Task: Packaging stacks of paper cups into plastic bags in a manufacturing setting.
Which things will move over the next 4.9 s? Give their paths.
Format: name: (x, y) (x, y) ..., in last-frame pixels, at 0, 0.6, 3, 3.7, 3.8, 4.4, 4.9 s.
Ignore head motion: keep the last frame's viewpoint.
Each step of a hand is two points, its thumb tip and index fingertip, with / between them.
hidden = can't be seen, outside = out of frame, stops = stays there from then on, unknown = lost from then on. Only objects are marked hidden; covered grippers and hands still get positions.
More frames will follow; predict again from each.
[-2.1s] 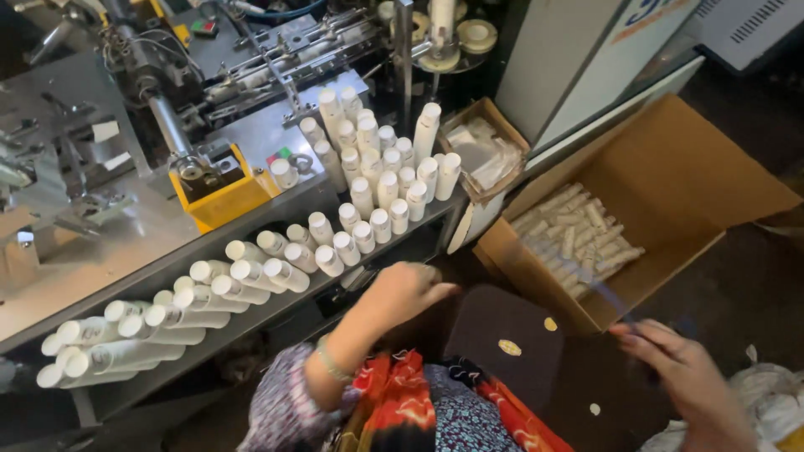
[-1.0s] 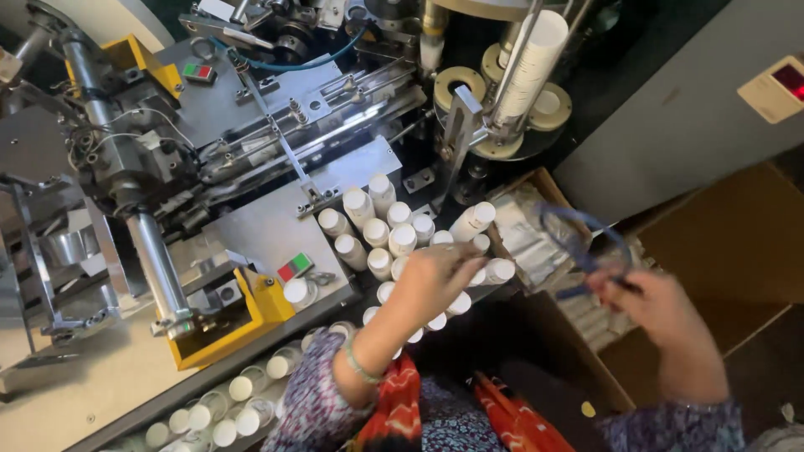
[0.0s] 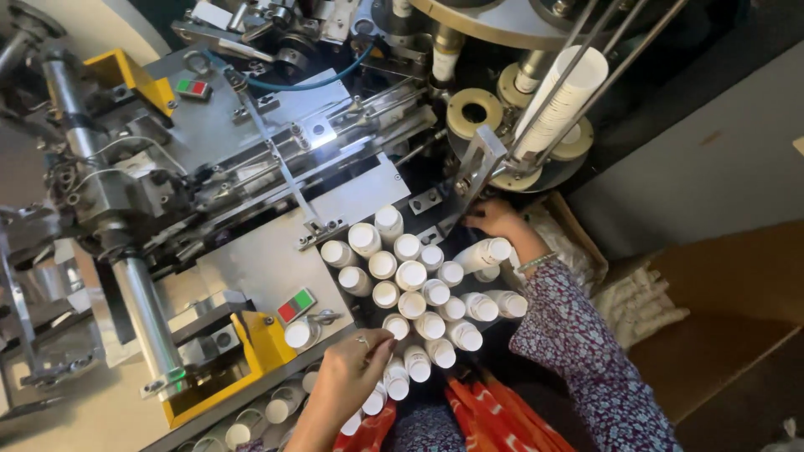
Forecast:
left hand: (390, 346)/(390, 337) (373, 362)/(374, 352) outside outside outside outside outside
right hand: (467, 222)/(474, 212) (516, 233)/(516, 224) outside outside outside outside outside

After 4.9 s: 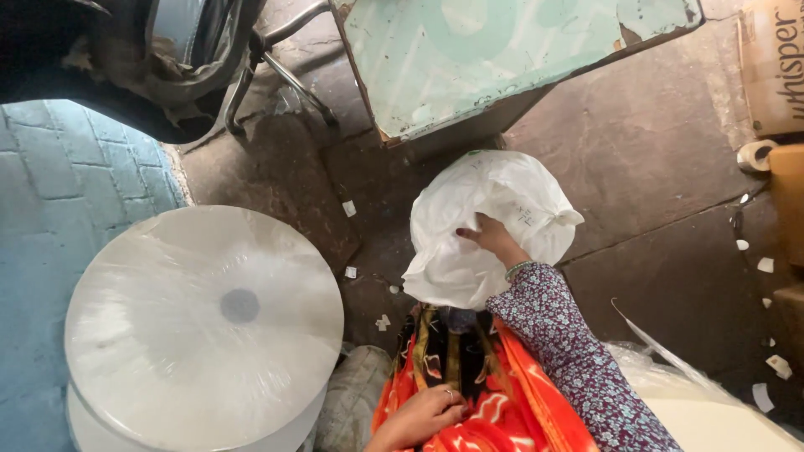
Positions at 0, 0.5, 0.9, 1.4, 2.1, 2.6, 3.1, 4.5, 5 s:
white plastic sack: (490, 229) (501, 225) (502, 225) (503, 221) (476, 236) (500, 237) (486, 237) (504, 262) (504, 262)
bundle of clear plastic bags: hidden hidden hidden hidden hidden hidden hidden (522, 271) (624, 316)
left hand: (461, 412)/(460, 411) (458, 416)/(453, 417) (458, 423)/(455, 422) (465, 417)/(458, 417) (463, 365)/(454, 370) (499, 243)/(493, 253) (485, 252)/(477, 260) (492, 259)/(481, 273) (583, 256)/(602, 281)
right hand: (457, 234)/(478, 213) (519, 250)/(518, 246) (512, 246)/(522, 213) (526, 252)/(527, 244) (514, 253)/(513, 254) (524, 295)/(523, 285) (505, 242)/(499, 237) (531, 283)/(529, 255) (665, 339)/(664, 292)

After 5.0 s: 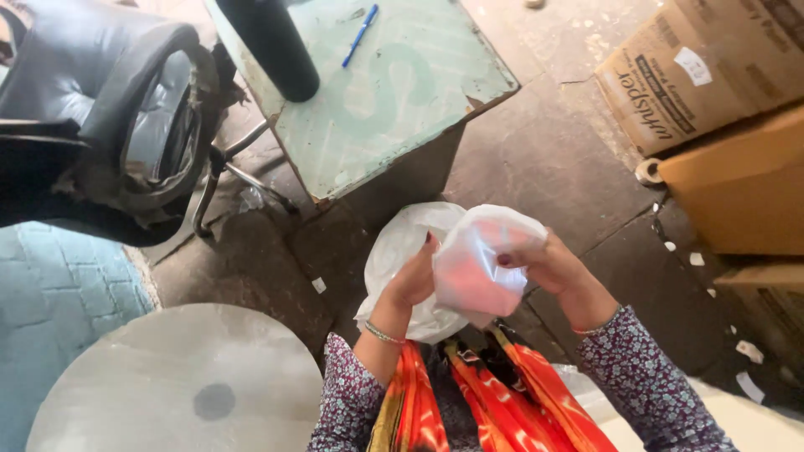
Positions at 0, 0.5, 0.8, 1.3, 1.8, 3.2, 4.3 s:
bundle of clear plastic bags: (484, 264) (667, 406) outside outside outside outside outside
left hand: (432, 237)/(467, 244) (628, 347)/(625, 374) outside outside outside outside outside
right hand: (505, 266)/(490, 230) (696, 425)/(717, 395) outside outside outside outside outside

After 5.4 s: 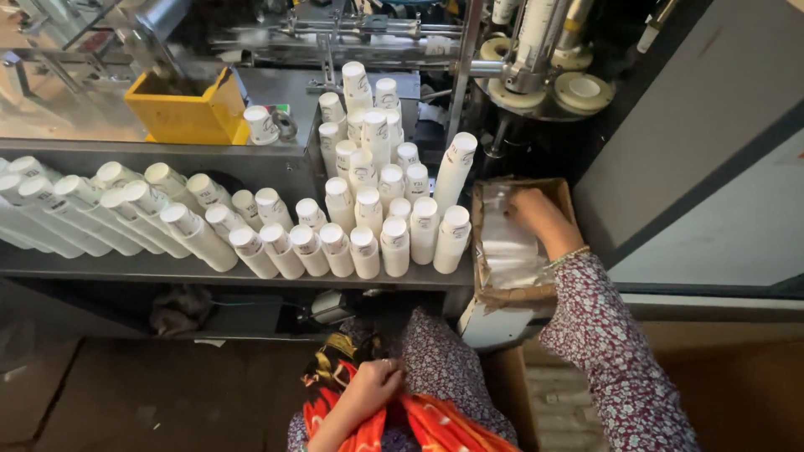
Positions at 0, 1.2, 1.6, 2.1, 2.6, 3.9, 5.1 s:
bundle of clear plastic bags: (509, 241) (520, 252) (529, 210) (514, 247) stops
clear plastic bag: hidden hidden hidden hidden (528, 268) (462, 352) (456, 356)
left hand: (400, 375)/(400, 373) (398, 392)/(401, 391) (406, 393)/(411, 390) (410, 389)/(413, 387) (506, 268)/(517, 260) (452, 334)/(446, 336) (430, 343)/(437, 332)
right hand: (510, 209)/(507, 203) (511, 230)/(509, 214) (549, 223)/(559, 219) (525, 238)/(534, 230) (549, 251)/(545, 248) (519, 264)/(515, 245) (519, 263)/(532, 241)

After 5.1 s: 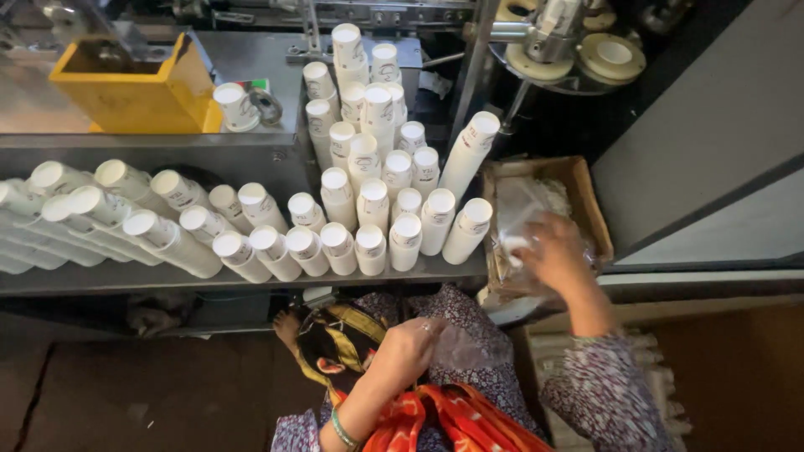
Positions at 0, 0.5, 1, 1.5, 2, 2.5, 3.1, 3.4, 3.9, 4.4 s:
clear plastic bag: (462, 348) (437, 345) (402, 323) (411, 314) (434, 342) (418, 380) (409, 325) (402, 290) (417, 363) (398, 385)
clear plastic bag: (521, 257) (571, 289) stops
stack of white paper cups: (404, 241) (404, 241) (400, 256) (401, 258) (387, 262) (387, 262) (387, 262) (401, 291) (416, 367) (402, 387)
left hand: (434, 336)/(441, 324) (406, 336)/(409, 330) (379, 304)/(387, 282) (389, 297)/(399, 274) (421, 347)/(424, 332) (409, 334)/(413, 321) (384, 294)/(389, 289) (378, 297)/(380, 290) (403, 306)/(410, 295) (415, 338)/(422, 326)
right hand: (520, 243)/(532, 219) (433, 243)/(434, 224) (407, 261)/(415, 231) (411, 264)/(418, 236) (483, 232)/(492, 205) (451, 328)/(449, 334) (423, 263)/(422, 262) (410, 279)/(410, 266) (411, 317)/(407, 308) (435, 330)/(428, 330)

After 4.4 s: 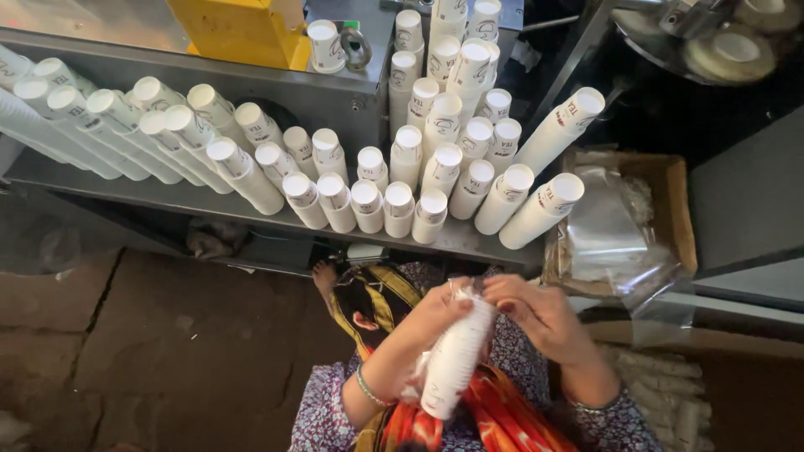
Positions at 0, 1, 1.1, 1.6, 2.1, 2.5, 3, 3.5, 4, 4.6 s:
clear plastic bag: (450, 354) (447, 342) (448, 343) (448, 337) (447, 334) (448, 333) (448, 328) (459, 337) hidden hidden
clear plastic bag: (660, 296) (660, 296) (660, 296) (660, 296) (660, 296) (660, 296) (660, 296) (660, 296) (660, 296) (631, 212)
stack of white paper cups: (455, 357) (454, 342) (454, 343) (454, 337) (453, 334) (454, 332) (454, 328) (463, 337) hidden hidden
left hand: (474, 312)/(480, 302) (454, 274)/(477, 290) (452, 273)/(477, 292) (450, 268)/(469, 284) (448, 267)/(468, 285) (447, 267)/(469, 282) (444, 261)/(465, 274) (459, 275)/(470, 285) (505, 304)/(506, 299) (490, 293)/(491, 293)
right hand: (502, 308)/(493, 306) (488, 312)/(490, 285) (487, 315)/(490, 283) (481, 322)/(486, 282) (478, 330)/(481, 287) (476, 338)/(478, 292) (475, 343)/(476, 298) (490, 341)/(496, 302) (669, 332)/(670, 324) (645, 208)/(644, 194)

